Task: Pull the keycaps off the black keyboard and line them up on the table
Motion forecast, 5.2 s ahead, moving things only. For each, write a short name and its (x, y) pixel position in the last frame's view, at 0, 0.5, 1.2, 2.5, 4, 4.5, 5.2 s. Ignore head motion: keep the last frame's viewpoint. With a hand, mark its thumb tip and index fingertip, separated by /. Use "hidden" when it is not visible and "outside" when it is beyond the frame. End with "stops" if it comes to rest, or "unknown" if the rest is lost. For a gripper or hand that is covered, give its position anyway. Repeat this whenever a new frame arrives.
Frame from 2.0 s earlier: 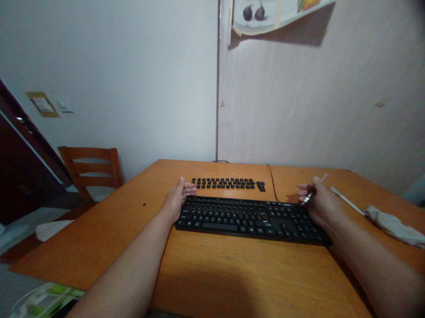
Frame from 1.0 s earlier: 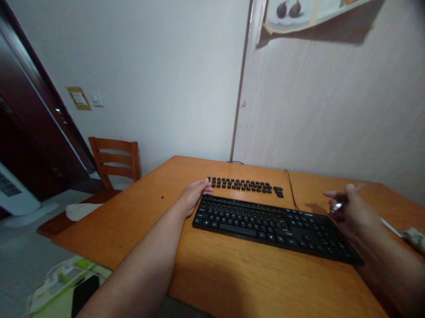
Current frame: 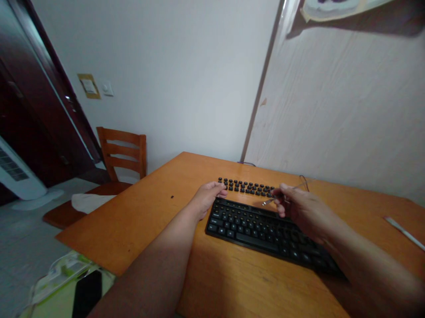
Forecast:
keycap puller with black handle: (282, 195) (235, 198) (226, 203) (229, 206) (256, 183) (256, 182) (252, 186)
wide black keycap: (214, 216) (214, 216) (214, 216) (214, 216) (236, 186) (234, 185) (232, 185)
left hand: (226, 185)/(225, 190) (226, 185)/(225, 191) (226, 185)/(226, 190) (225, 186)/(226, 191) (230, 180)/(230, 185) stops
right hand: (282, 185)/(273, 195) (227, 198)/(228, 201) (219, 207)/(222, 208) (220, 210)/(220, 213) (250, 180)/(244, 184) (248, 182)/(244, 181) (244, 187)/(240, 183)

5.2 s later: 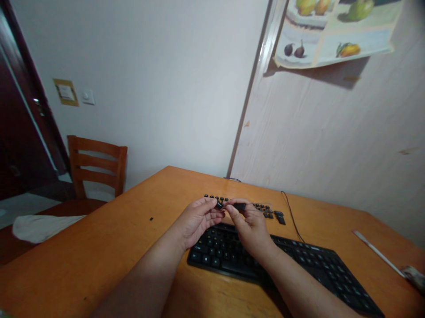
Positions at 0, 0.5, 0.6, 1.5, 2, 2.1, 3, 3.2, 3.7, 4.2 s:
keycap puller with black handle: (239, 207) (242, 205) (245, 204) (229, 204) (216, 201) (215, 201) (213, 204) stops
wide black keycap: (218, 206) (212, 203) (209, 200) (202, 201) (204, 201) (204, 201) (203, 207) stops
left hand: (217, 201)/(218, 204) (210, 198)/(212, 200) (207, 197)/(209, 198) (200, 198)/(201, 200) (201, 199)/(202, 201) (201, 200)/(202, 201) (196, 200)/(196, 203) stops
right hand: (231, 208)/(227, 204) (233, 204)/(230, 203) (236, 203)/(233, 204) (218, 207)/(217, 204) (207, 205)/(206, 201) (207, 206)/(207, 203) (209, 212)/(209, 209) stops

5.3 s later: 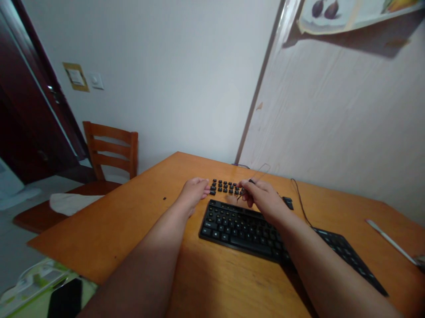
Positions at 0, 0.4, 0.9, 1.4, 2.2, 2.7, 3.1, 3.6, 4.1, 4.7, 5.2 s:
keycap puller with black handle: (250, 184) (239, 197) (233, 203) (229, 206) (224, 211) (228, 208) (230, 207) (234, 204) (241, 199) (253, 189) (252, 190)
small black keycap: hidden hidden hidden hidden (214, 217) (214, 217) (214, 217) (214, 217) (217, 213) (230, 197) (233, 196)
left hand: (210, 180)/(209, 186) (215, 182)/(215, 185) (219, 185)/(218, 189) (220, 186)/(219, 189) (221, 187)/(220, 191) (221, 187)/(221, 192) (220, 190)/(221, 193) (220, 193)/(221, 194) (222, 189)/(221, 193) (229, 196)/(232, 193) (233, 197)/(232, 193)
right hand: (242, 181)/(238, 189) (228, 202)/(227, 201) (223, 210)/(224, 213) (218, 210)/(220, 214) (215, 215)/(217, 220) (214, 210)/(222, 216) (218, 208)/(224, 214) (222, 206)/(229, 211) (228, 199)/(235, 206) (240, 184)/(245, 195) (239, 183)/(245, 194)

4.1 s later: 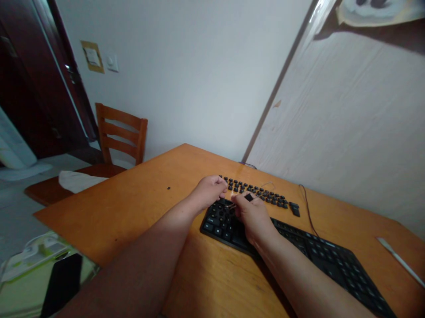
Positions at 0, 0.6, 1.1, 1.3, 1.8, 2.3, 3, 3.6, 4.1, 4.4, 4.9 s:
keycap puller with black handle: (248, 198) (262, 189) (261, 190) (261, 190) (258, 191) (267, 188) (255, 188) (248, 191) (246, 193) (246, 194) (251, 190)
small black keycap: (221, 209) (237, 194) (240, 194) (240, 193) (238, 193) (236, 192) (234, 188) (235, 188) (234, 189) (234, 190) (242, 189)
left hand: (228, 185)/(227, 190) (236, 194)/(238, 191) (240, 195)/(239, 191) (239, 194)/(237, 187) (237, 195)/(236, 188) (236, 195)/(236, 189) (235, 192)/(234, 185) (236, 191)/(234, 186) (234, 186)/(233, 186) (235, 189)/(232, 187) (222, 176)/(220, 178)
right hand: (234, 196)/(241, 205) (249, 182)/(253, 194) (249, 181)/(253, 193) (249, 181)/(253, 193) (246, 183)/(249, 193) (254, 179)/(255, 190) (247, 183)/(242, 191) (239, 191)/(235, 186) (237, 194)/(234, 188) (236, 195)/(235, 190) (244, 192)/(244, 191)

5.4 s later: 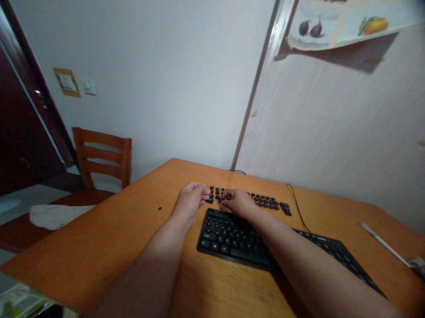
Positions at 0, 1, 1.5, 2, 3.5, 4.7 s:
keycap puller with black handle: (228, 196) (225, 197) (224, 197) (226, 194) (238, 215) (232, 220)
left hand: (206, 187)/(206, 188) (209, 188)/(208, 190) (209, 188)/(209, 191) (209, 188)/(209, 190) (220, 195)/(219, 199) (223, 197)/(221, 201)
right hand: (223, 204)/(223, 201) (221, 205)/(220, 203) (220, 204)/(220, 203) (220, 198)/(222, 198) (229, 221)/(226, 224) (224, 225)/(223, 233)

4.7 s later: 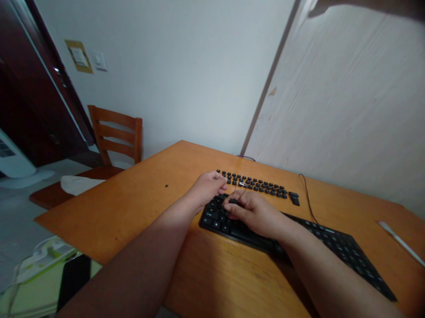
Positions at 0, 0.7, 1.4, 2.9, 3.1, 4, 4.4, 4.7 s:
keycap puller with black handle: (234, 201) (237, 199) (245, 194) (263, 180) (250, 187) (252, 184) (241, 183) (236, 181)
small black keycap: (222, 209) (222, 209) (223, 208) (232, 187) (233, 188) (241, 185) (232, 186) (229, 186)
left hand: (228, 180)/(225, 183) (229, 180)/(226, 185) (229, 184)/(228, 187) (233, 190)/(232, 184) (234, 190)/(233, 183) (222, 174)/(220, 173) (219, 172)/(218, 173) (218, 172)/(217, 172)
right hand: (226, 205)/(224, 213) (222, 201)/(225, 207) (233, 198)/(235, 204) (255, 175)/(247, 182) (239, 187)/(238, 180) (244, 187)/(243, 186) (236, 188)/(236, 187) (232, 187)/(232, 186)

